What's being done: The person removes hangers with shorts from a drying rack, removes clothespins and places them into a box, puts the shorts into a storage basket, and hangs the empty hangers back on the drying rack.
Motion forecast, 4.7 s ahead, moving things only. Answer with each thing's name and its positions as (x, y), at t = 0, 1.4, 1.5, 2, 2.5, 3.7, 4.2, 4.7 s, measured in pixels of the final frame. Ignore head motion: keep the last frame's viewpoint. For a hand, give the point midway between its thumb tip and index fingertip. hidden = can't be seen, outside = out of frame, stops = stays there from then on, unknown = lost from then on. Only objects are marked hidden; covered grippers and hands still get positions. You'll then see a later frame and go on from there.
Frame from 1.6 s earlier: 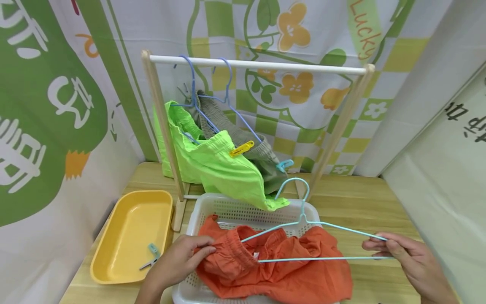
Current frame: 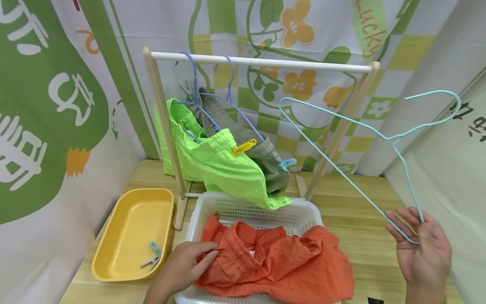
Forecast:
mint green wire hanger: (376, 150) (331, 120) (328, 121) (320, 126) (323, 123) stops
orange shorts: (275, 262) (265, 267) stops
left hand: (224, 249) (205, 224) stops
right hand: (421, 215) (377, 170) (374, 170) (370, 173) (396, 176) (291, 171) (284, 177) (289, 175)

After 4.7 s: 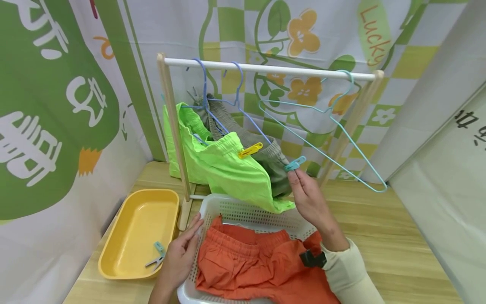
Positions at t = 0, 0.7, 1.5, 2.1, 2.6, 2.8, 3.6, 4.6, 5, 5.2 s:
gray-khaki shorts: (255, 150) (258, 152) (264, 158) (263, 157) (268, 156) (269, 158) (273, 155) (307, 175) (320, 187) (327, 194)
blue wire hanger: (237, 113) (238, 115) (242, 118) (243, 118) (248, 117) (246, 120) (255, 115) (299, 126) (313, 146) (329, 158)
teal clothespin: (295, 164) (300, 161) (308, 159) (305, 162) (313, 159) (314, 158) (319, 158) (386, 176) (400, 196) (413, 207)
right hand: (293, 178) (294, 173) (304, 172) (300, 175) (308, 171) (309, 169) (314, 171) (374, 182) (393, 200) (408, 213)

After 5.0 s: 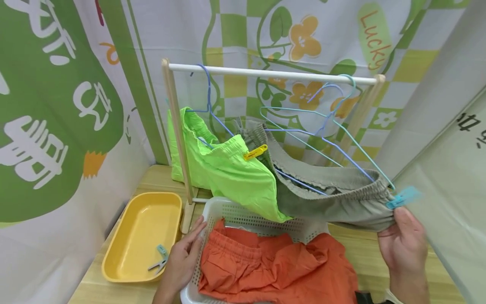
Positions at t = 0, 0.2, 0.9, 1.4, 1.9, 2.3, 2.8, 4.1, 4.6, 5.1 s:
gray-khaki shorts: (323, 189) (329, 197) (346, 222) (323, 237) (298, 245) (287, 248) hidden (282, 243) stops
blue wire hanger: (315, 149) (331, 161) (356, 190) (351, 222) (307, 238) (281, 240) hidden (285, 231) (284, 233) (283, 235)
teal clothespin: (402, 198) (416, 210) (442, 230) (434, 234) (400, 232) (382, 230) hidden (366, 237) stops
gray clothespin: hidden hidden (263, 169) (250, 225) (214, 261) (191, 265) hidden (195, 243) (196, 249) (196, 254)
left hand: (209, 226) (209, 226) (209, 226) (209, 227) (210, 227) (210, 228) (206, 229) (207, 229) (204, 251) (207, 253)
right hand: (395, 203) (411, 215) (436, 226) (430, 234) (401, 236) (382, 237) unknown

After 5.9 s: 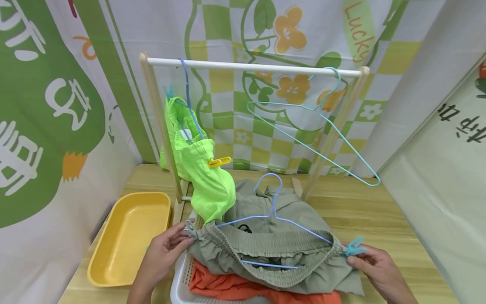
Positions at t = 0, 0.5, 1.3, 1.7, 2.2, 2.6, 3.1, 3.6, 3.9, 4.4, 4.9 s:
gray clothespin: (190, 229) (190, 234) (186, 234) (183, 233) (162, 228) (138, 236) (138, 242) (148, 251) (149, 257) stops
left hand: (195, 229) (196, 231) (192, 233) (187, 232) (169, 226) (150, 233) (150, 238) (153, 237) (154, 233) (223, 232) (305, 250)
right hand: (347, 252) (342, 252) (347, 264) (348, 266) (346, 265) stops

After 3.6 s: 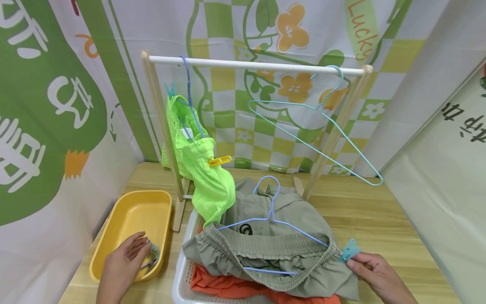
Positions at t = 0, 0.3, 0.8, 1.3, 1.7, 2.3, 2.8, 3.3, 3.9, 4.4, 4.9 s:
blue wire hanger: (271, 231) (271, 230) (271, 231) (271, 225) (270, 225) (270, 228) (270, 227) (271, 229) (271, 228) (270, 226) (271, 216)
teal clothespin: (349, 250) (350, 250) (350, 251) (350, 251) (350, 251) (349, 252) (349, 251) (350, 251) (350, 255) (351, 247) (320, 239)
left hand: (154, 236) (156, 231) (225, 231) (307, 249) (349, 250) (353, 259) (358, 255) (358, 254) (360, 248) (356, 246) (325, 238)
right hand: (346, 262) (346, 262) (347, 264) (346, 262) (346, 261) (344, 256) (346, 262) (344, 259) (345, 262) (343, 257) (341, 253)

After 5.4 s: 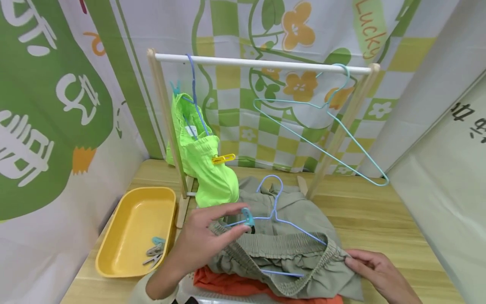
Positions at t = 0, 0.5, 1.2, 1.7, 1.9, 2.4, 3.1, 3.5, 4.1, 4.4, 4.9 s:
blue wire hanger: (274, 231) (273, 230) (274, 231) (274, 231) (274, 231) (274, 231) (276, 238) (275, 237) (275, 238) (274, 239) (264, 233)
teal clothespin: (248, 218) (173, 208) (142, 229) (143, 235) (145, 236) (149, 239) stops
left hand: (251, 216) (176, 206) (149, 227) (150, 234) (151, 235) (168, 226) (210, 245) (217, 242) (225, 242) (223, 240) (209, 233)
right hand: (344, 252) (342, 253) (343, 255) (342, 253) (342, 253) (343, 254) (345, 253) (345, 249) (347, 246) (347, 246) (355, 243)

